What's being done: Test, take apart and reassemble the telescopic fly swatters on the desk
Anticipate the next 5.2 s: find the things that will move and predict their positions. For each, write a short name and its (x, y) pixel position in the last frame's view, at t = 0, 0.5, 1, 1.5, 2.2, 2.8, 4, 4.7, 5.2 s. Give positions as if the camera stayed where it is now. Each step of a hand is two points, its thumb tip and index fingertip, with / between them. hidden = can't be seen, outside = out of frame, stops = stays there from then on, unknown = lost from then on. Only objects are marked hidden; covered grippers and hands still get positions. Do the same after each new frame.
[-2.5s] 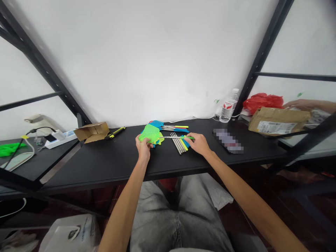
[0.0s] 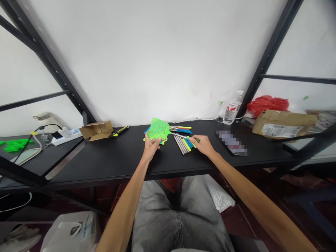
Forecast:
green fly swatter head: (159, 130) (159, 130) (157, 129) (147, 126) (151, 130) stops
telescopic handle with green grip: (186, 137) (186, 137) (185, 135) (173, 129) stops
telescopic metal rod: hidden hidden hidden hidden hidden hidden (178, 149) (178, 144) (177, 140)
left hand: (162, 139)/(153, 130) (163, 138)/(154, 130) (161, 137)/(151, 130) (151, 131)/(140, 127) (155, 135)/(153, 133) (157, 142)/(157, 141) (175, 147)/(179, 147) (174, 144)/(176, 145) (171, 142)/(174, 140)
right hand: (190, 138)/(190, 143) (189, 139)/(189, 142) (190, 136)/(189, 135) (193, 135)/(191, 135) (189, 140)/(188, 140) (188, 142)/(186, 141) (191, 141)/(187, 137) (192, 136)/(189, 137) (193, 142)/(186, 139)

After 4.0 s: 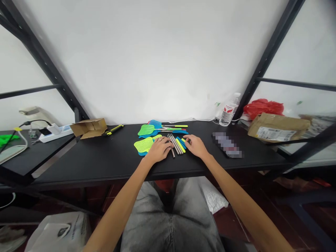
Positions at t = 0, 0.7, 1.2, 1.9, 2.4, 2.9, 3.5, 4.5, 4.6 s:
yellow handle grip: hidden (190, 139) (185, 141) (184, 142) (185, 142) (183, 143) (181, 137) (177, 140) (177, 140)
telescopic metal rod: (172, 150) (173, 145) (172, 141) (172, 142) (172, 142) (172, 144) (169, 140) (166, 142) (166, 142)
left hand: (170, 148)/(173, 148) (169, 145)/(171, 146) (166, 143)/(169, 141) (167, 144)/(170, 142) (166, 144)/(170, 142) (168, 145)/(170, 144) (166, 143)/(168, 141) stops

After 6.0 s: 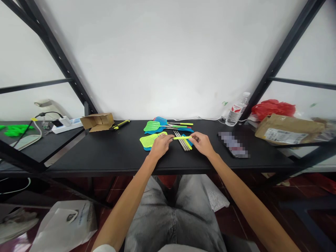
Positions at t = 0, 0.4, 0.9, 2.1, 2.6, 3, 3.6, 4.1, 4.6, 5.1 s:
yellow fly swatter head: (148, 141) (148, 141) (148, 141) (148, 141) (148, 141) (148, 141) (151, 140) (139, 133) (147, 139) (147, 139)
left hand: (171, 139)/(174, 137) (172, 140)/(174, 137) (172, 140)/(175, 138) (174, 141)/(176, 138) (174, 142)/(177, 139) (169, 139)/(167, 132) (156, 148)/(145, 130) (142, 136)/(142, 133) (146, 141)/(149, 139) (146, 141)/(149, 137)

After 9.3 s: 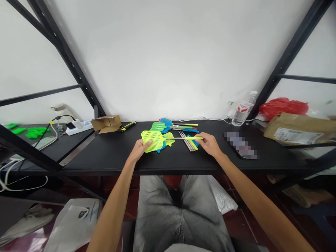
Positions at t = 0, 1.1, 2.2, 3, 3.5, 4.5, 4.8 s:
yellow fly swatter head: (153, 141) (155, 141) (159, 136) (164, 122) stops
yellow handle grip: (194, 138) (194, 141) (189, 130) (189, 124) hidden hidden hidden
telescopic metal rod: (177, 139) (177, 141) (177, 133) (177, 123) stops
left hand: (152, 142)/(155, 140) (155, 144)/(157, 141) (161, 130)/(162, 130) (157, 126)/(154, 123) (164, 136)/(165, 133) (155, 136)/(160, 135) (157, 135)/(160, 135)
right hand: (196, 139)/(194, 138) (197, 138)/(200, 147) (187, 129)/(187, 134) (196, 124)/(194, 124) (194, 127)/(192, 127) (192, 131)/(190, 132) (193, 130)/(192, 132)

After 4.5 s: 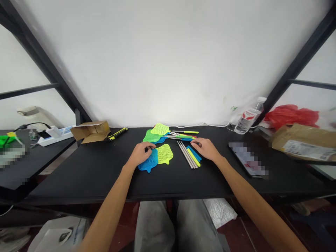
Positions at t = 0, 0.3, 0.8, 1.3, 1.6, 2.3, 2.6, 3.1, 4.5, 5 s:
blue fly swatter head: (149, 161) (149, 161) (149, 161) (149, 161) (149, 161) (149, 161) (149, 161) (143, 152) (144, 160) (144, 160)
left hand: (150, 149)/(156, 147) (152, 148)/(156, 147) (151, 146)/(155, 147) (143, 142)/(147, 140) (132, 140)/(136, 137) (146, 146)/(144, 145) (145, 147)/(144, 147) (136, 161)/(132, 164) (181, 154)/(186, 153) (180, 158)/(184, 154)
right hand: (193, 143)/(191, 144) (195, 143)/(193, 144) (190, 153)/(188, 146) (189, 154)/(189, 145) (191, 152)/(190, 145) (189, 154)/(189, 148) (190, 152)/(189, 147) (190, 152)/(188, 146) (192, 150)/(190, 148) (192, 148)/(190, 148)

